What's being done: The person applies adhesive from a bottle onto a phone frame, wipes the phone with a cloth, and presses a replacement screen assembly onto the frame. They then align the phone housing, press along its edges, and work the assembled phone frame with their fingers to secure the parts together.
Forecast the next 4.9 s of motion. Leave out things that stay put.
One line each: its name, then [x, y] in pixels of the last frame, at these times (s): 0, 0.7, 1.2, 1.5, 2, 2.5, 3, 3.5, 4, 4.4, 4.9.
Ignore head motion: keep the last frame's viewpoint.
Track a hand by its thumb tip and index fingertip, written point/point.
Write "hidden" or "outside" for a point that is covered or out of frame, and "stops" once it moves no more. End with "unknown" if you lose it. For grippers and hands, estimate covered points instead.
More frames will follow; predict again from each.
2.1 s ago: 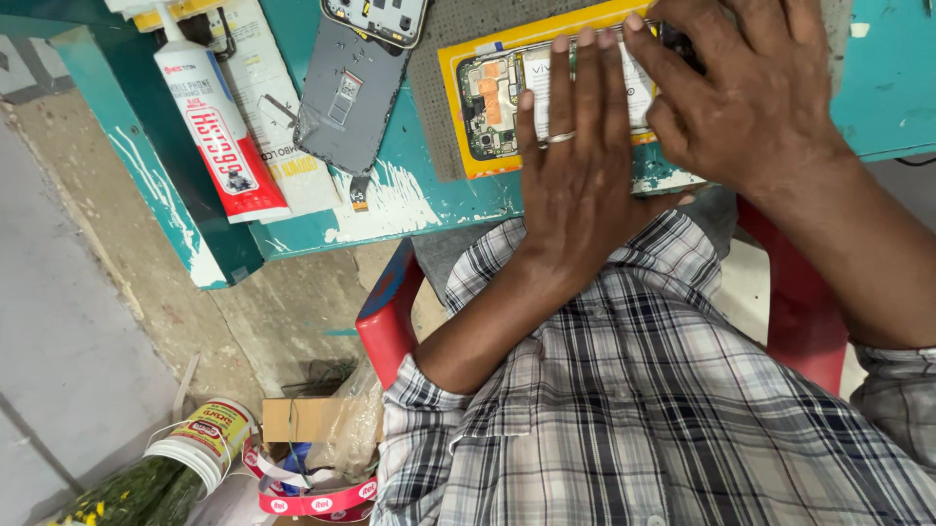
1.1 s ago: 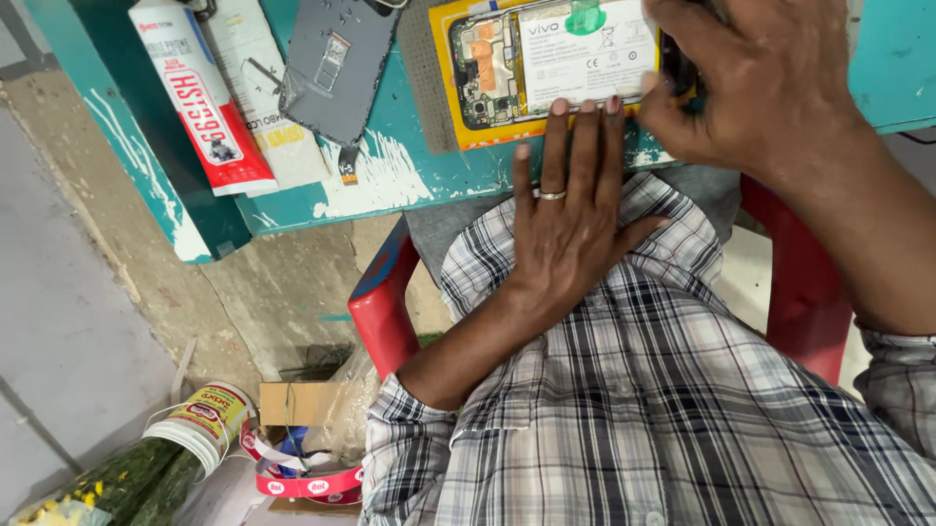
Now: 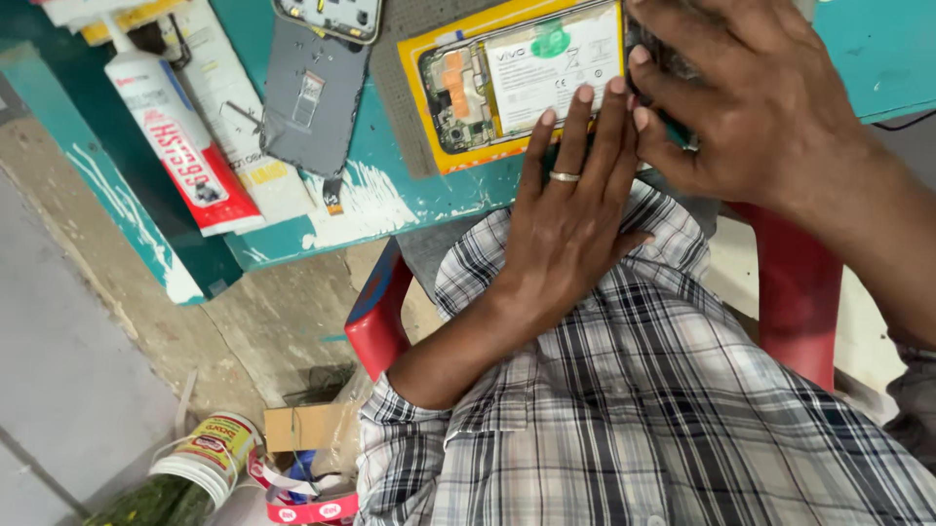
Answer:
phone housing frame with silver plate: [331, 12] [331, 12] outside outside [299, 35] [456, 136] [470, 151] [467, 149] [402, 164] [304, 278] [321, 279]
left hand: [650, 236]/[638, 110] [508, 139]/[450, 95] outside outside [237, 165]/outside [302, 51]/outside [324, 37]/outside [351, 43]/outside [277, 101]/[387, 3] [191, 284]/[242, 191] [214, 285]/[274, 200]
right hand: [655, 113]/[653, 70] [645, 95]/[657, 26] [628, 139]/[646, 68] [631, 119]/[663, 38] unknown

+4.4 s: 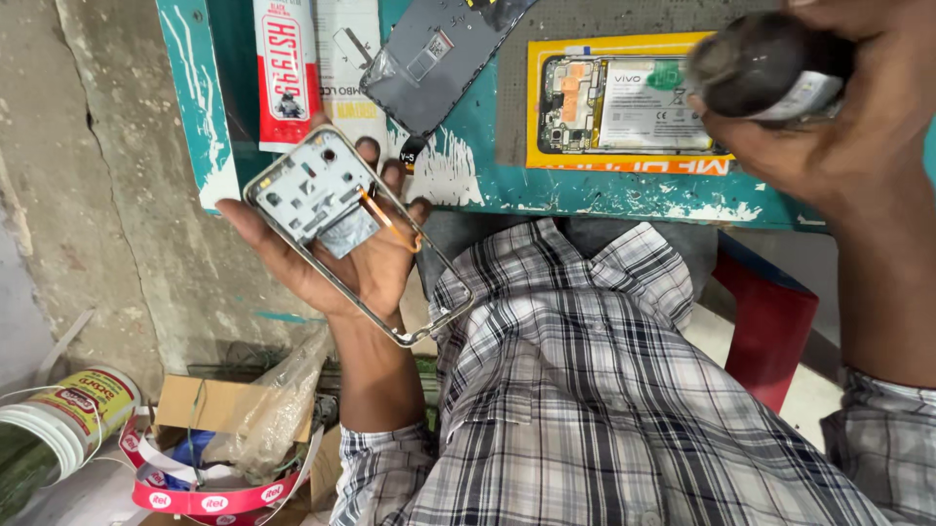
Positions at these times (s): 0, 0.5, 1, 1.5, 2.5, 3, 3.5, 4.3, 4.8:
phone housing frame with silver plate: [360, 237] [368, 246] [370, 247] [370, 247] [370, 254] [441, 265] [592, 288] [609, 281] [615, 282]
dark plastic bottle: [775, 67] [728, 70] [723, 79] [713, 82] [796, 58] hidden hidden hidden hidden
left hand: [220, 211]/[319, 136] [236, 220]/[338, 155] [241, 219]/[344, 157] [242, 217]/[343, 156] [242, 227]/[343, 165] [331, 216]/[463, 174] [586, 218]/[644, 167] [620, 241]/[647, 152] [621, 234]/[646, 151]
right hand: [737, 100]/[808, 31] [739, 104]/[708, 79] [704, 111]/[676, 88] [700, 115]/[670, 89] [750, 98]/[737, 46] unknown

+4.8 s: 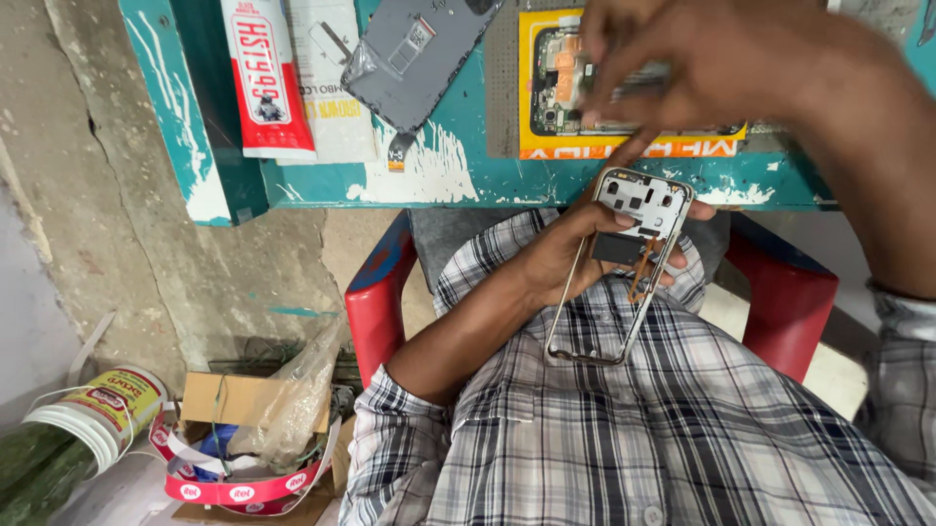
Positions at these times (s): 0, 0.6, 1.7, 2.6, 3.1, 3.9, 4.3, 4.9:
phone housing frame with silver plate: [620, 266] [613, 264] [580, 196] [671, 34] [642, 28] outside [444, 60] [491, 239]
black and green brush: [636, 80] [651, 53] [790, 87] outside [877, 6] [782, 112] [673, 122] [720, 99]
left hand: [625, 215]/[650, 127] [624, 222]/[648, 121] [523, 116]/[619, 112] [563, 77]/outside [530, 90]/outside [191, 182]/outside [256, 285]/outside [574, 350]/[457, 99]
right hand: [602, 129]/[592, 104] [653, 97]/[653, 54] [742, 147]/[753, 126] outside outside [729, 79]/[745, 54] [657, 92]/[681, 33] [678, 68]/[674, 18]

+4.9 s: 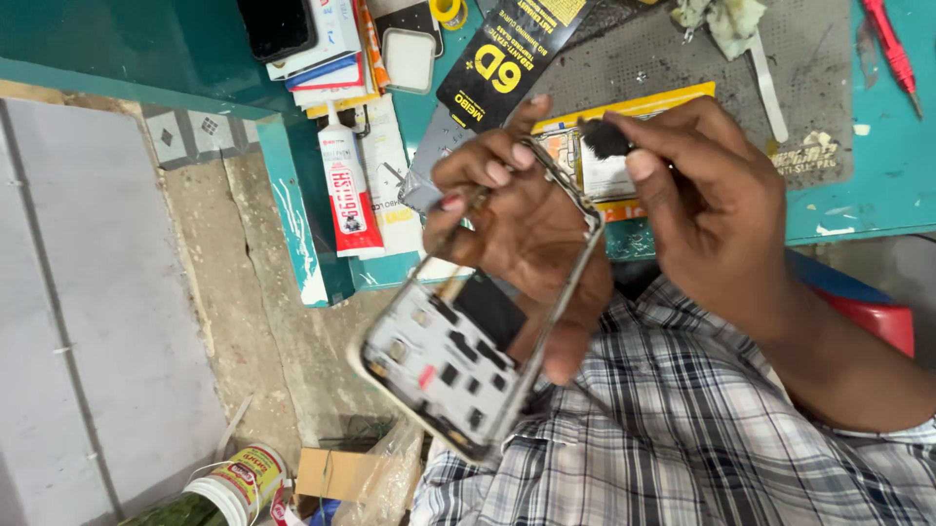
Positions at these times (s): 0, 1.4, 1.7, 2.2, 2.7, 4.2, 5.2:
phone housing frame with silver plate: [486, 300] [440, 274] [466, 282] [481, 301] [492, 294] [447, 187] [586, 142]
black and green brush: [680, 172] [710, 201] [713, 218] [694, 179] [698, 185] [754, 175] [789, 78]
left hand: [565, 383]/[452, 210] [471, 384]/[407, 180] [508, 410]/[421, 200] [513, 402]/[446, 197] [518, 420]/[438, 194] [405, 296]/[459, 94] [530, 186]/[678, 142]
right hand: [640, 156]/[625, 123] [642, 213]/[631, 187] [609, 213]/[596, 178] [621, 204]/[609, 171] [620, 185]/[608, 147] [669, 182]/[664, 151] [729, 73]/[729, 42]

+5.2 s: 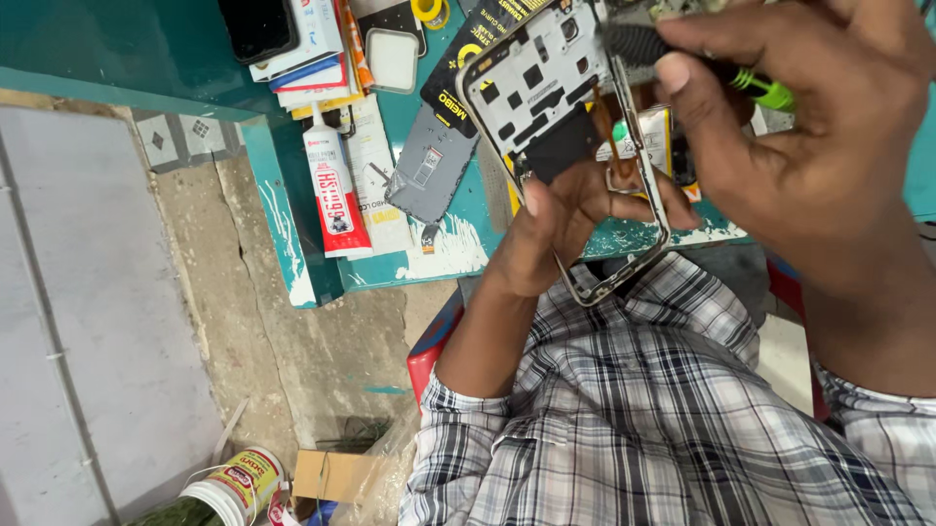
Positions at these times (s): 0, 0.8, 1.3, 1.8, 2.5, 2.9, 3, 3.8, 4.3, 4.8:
phone housing frame with silver plate: [567, 146] [613, 166] [554, 126] [476, 139] [706, 131] [631, 157] [625, 151] [626, 144] [624, 136] [667, 119]
black and green brush: [753, 85] [812, 65] [737, 168] [852, 64] hidden hidden hidden hidden hidden hidden
left hand: [514, 189]/[657, 145] [515, 156]/[680, 134] [476, 163]/[607, 124] [472, 138]/[517, 92] [497, 204]/[474, 148] [545, 207]/[520, 147] [544, 200]/[517, 144] [539, 203]/[493, 159] [583, 244]/[569, 205] [612, 233]/[608, 199]
right hand: [699, 81]/[698, 52] [703, 91]/[707, 56] [666, 172]/[652, 142] [780, 62]/[765, 61] [717, 212]/[698, 132] [693, 218]/[660, 140] [691, 213]/[657, 138] [667, 202]/[642, 171] [647, 196]/[622, 174] [686, 173]/[663, 141]

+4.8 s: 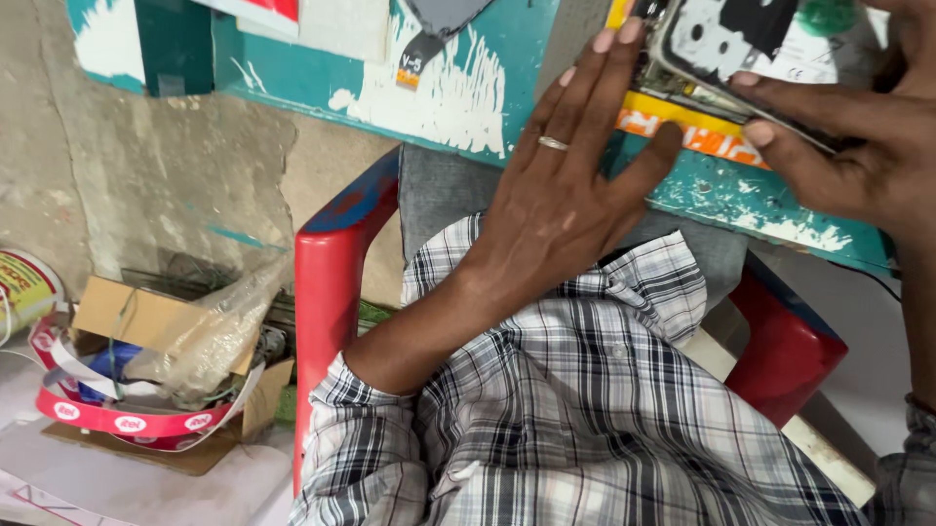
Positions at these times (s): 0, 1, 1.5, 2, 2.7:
phone housing frame with silver plate: [782, 51] [778, 62] stops
left hand: [641, 176]/[674, 130] [639, 158]/[707, 119] [622, 164]/[706, 103] [640, 172]/[687, 91] [652, 186]/[680, 107]

